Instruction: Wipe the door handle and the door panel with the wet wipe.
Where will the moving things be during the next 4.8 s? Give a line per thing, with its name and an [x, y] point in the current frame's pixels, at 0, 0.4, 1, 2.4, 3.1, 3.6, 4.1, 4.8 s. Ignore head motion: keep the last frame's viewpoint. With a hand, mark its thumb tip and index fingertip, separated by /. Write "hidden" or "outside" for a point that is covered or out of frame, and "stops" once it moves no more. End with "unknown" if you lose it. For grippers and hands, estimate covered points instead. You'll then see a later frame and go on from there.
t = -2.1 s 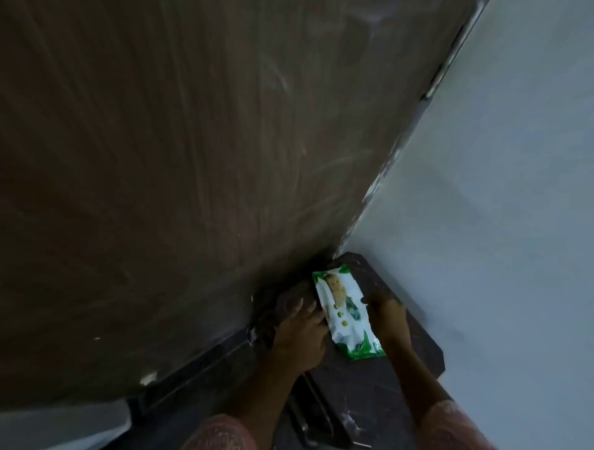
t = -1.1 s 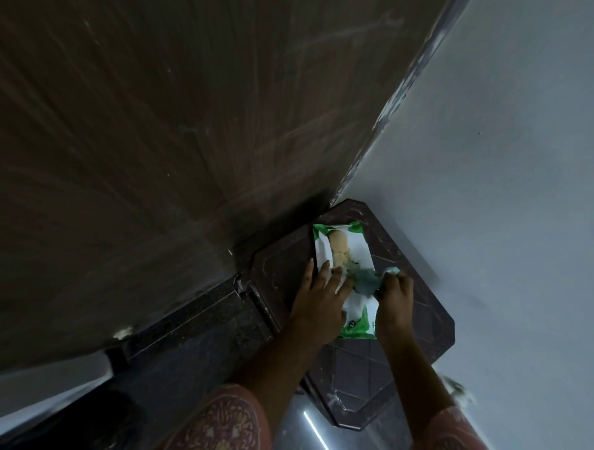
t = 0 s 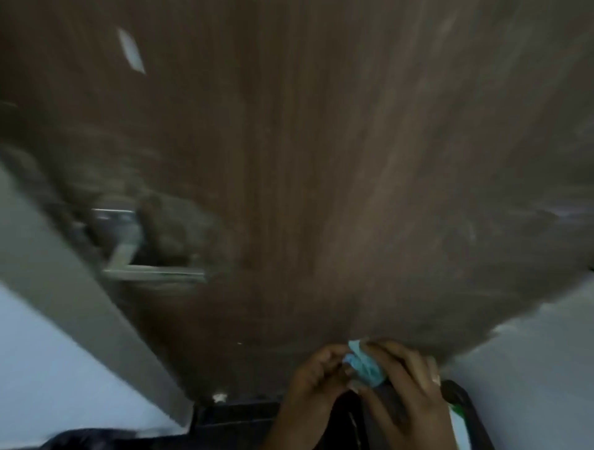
light blue wet wipe: [365, 363] [185, 334] [131, 274] [124, 263] [111, 263] [114, 260] [110, 244] [92, 229]
left hand: [369, 383]/[372, 373] [174, 349]/[173, 328] [88, 289]/[74, 249] [118, 300]/[69, 251] [126, 300]/[65, 256] [119, 301]/[67, 252] outside outside
right hand: [359, 375]/[355, 341] [201, 340]/[195, 317] [145, 295]/[132, 268] [139, 254]/[123, 253] [121, 265]/[99, 263] [117, 263]/[105, 250] [120, 268]/[114, 243] [101, 250]/[110, 236]

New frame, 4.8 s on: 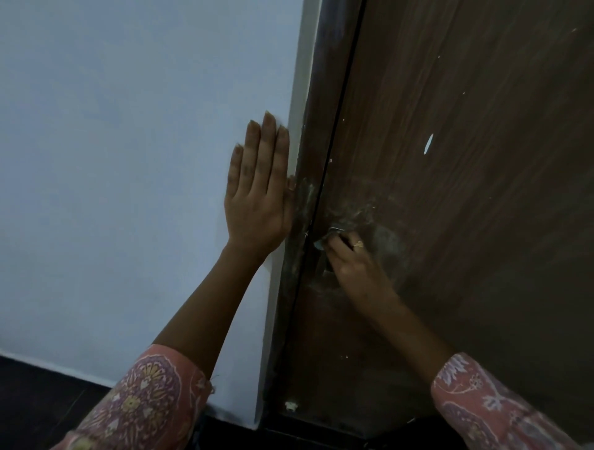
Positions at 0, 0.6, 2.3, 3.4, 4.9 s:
light blue wet wipe: [325, 240] [344, 232] [311, 292] [341, 254] [348, 176]
left hand: [286, 169]/[266, 124] [285, 172]/[269, 126] [285, 173]/[269, 130] [284, 171]/[267, 130] [289, 175]/[281, 131]
right hand: [336, 257]/[328, 247] [356, 247]/[346, 228] [315, 293]/[322, 282] [348, 257]/[346, 245] [350, 194]/[351, 177]

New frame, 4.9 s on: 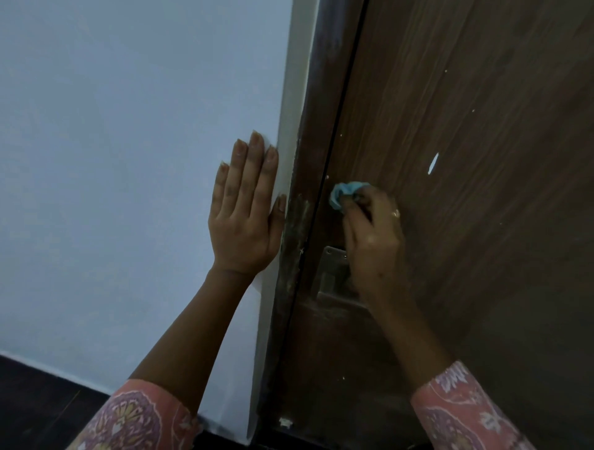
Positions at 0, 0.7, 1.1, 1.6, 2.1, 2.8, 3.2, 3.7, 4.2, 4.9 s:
light blue wet wipe: [345, 193] [349, 218] [371, 261] [393, 247] [427, 234] [390, 292] [373, 275] [353, 286] [342, 316] [335, 322]
left hand: [280, 192]/[268, 148] [280, 191]/[265, 146] [280, 192]/[265, 147] [279, 192]/[264, 146] [279, 192]/[264, 146] [275, 189]/[256, 144] stops
right hand: [347, 213]/[349, 195] [356, 237]/[352, 216] [385, 291]/[375, 263] [403, 263]/[394, 243] [434, 250]/[434, 232] [399, 321]/[386, 296] [373, 310]/[374, 276] [348, 319]/[344, 291] [355, 338]/[352, 308] [354, 351]/[345, 324]

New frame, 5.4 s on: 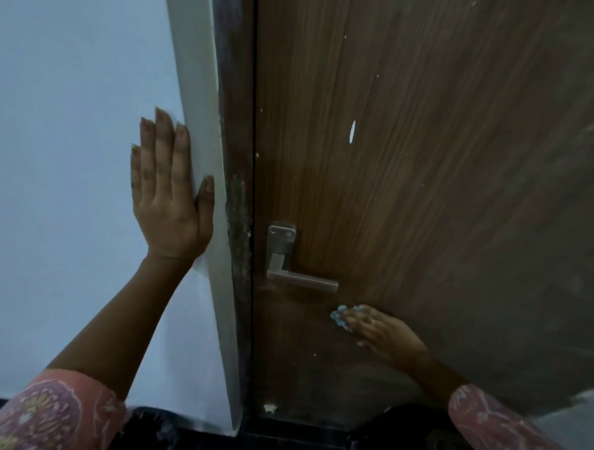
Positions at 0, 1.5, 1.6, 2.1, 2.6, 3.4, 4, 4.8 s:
light blue wet wipe: [343, 316] [289, 298] [274, 294] [302, 297] [270, 311] [296, 310] [347, 305] [306, 202]
right hand: [364, 339]/[346, 302] [309, 317]/[297, 290] [290, 322]/[282, 291] [317, 311]/[311, 283] [296, 347]/[277, 315] [320, 334]/[304, 305] [359, 319]/[356, 298] [297, 242]/[299, 202]

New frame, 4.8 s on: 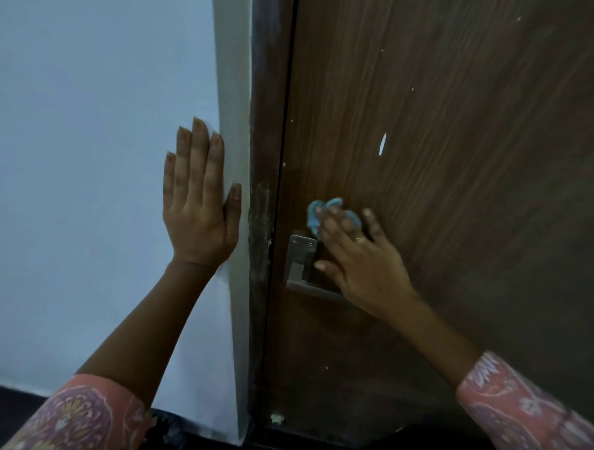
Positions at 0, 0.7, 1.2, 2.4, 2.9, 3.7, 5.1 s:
light blue wet wipe: [329, 213] [271, 168] [264, 196] [267, 210] [258, 278] [260, 258] [258, 311]
right hand: [319, 254]/[323, 213] [276, 207]/[268, 172] [268, 239]/[263, 224] [262, 262]/[257, 222] [259, 325]/[257, 289] [252, 296]/[253, 263] [281, 338]/[263, 314]

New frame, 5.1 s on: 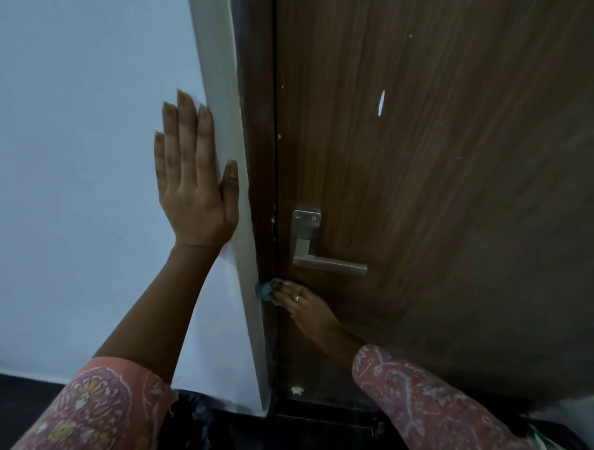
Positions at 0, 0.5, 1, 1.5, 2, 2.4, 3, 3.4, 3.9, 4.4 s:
light blue wet wipe: [268, 290] [283, 276] [328, 280] [289, 293] [327, 290] [353, 294] [388, 257] [358, 154] [347, 164] [311, 137]
right hand: [293, 315]/[274, 293] [306, 310]/[290, 283] [338, 314]/[332, 286] [319, 326]/[304, 300] [335, 331]/[329, 302] [367, 324]/[358, 310] [380, 282]/[387, 268] [361, 193]/[363, 153] [324, 212]/[343, 169] [278, 190]/[305, 143]

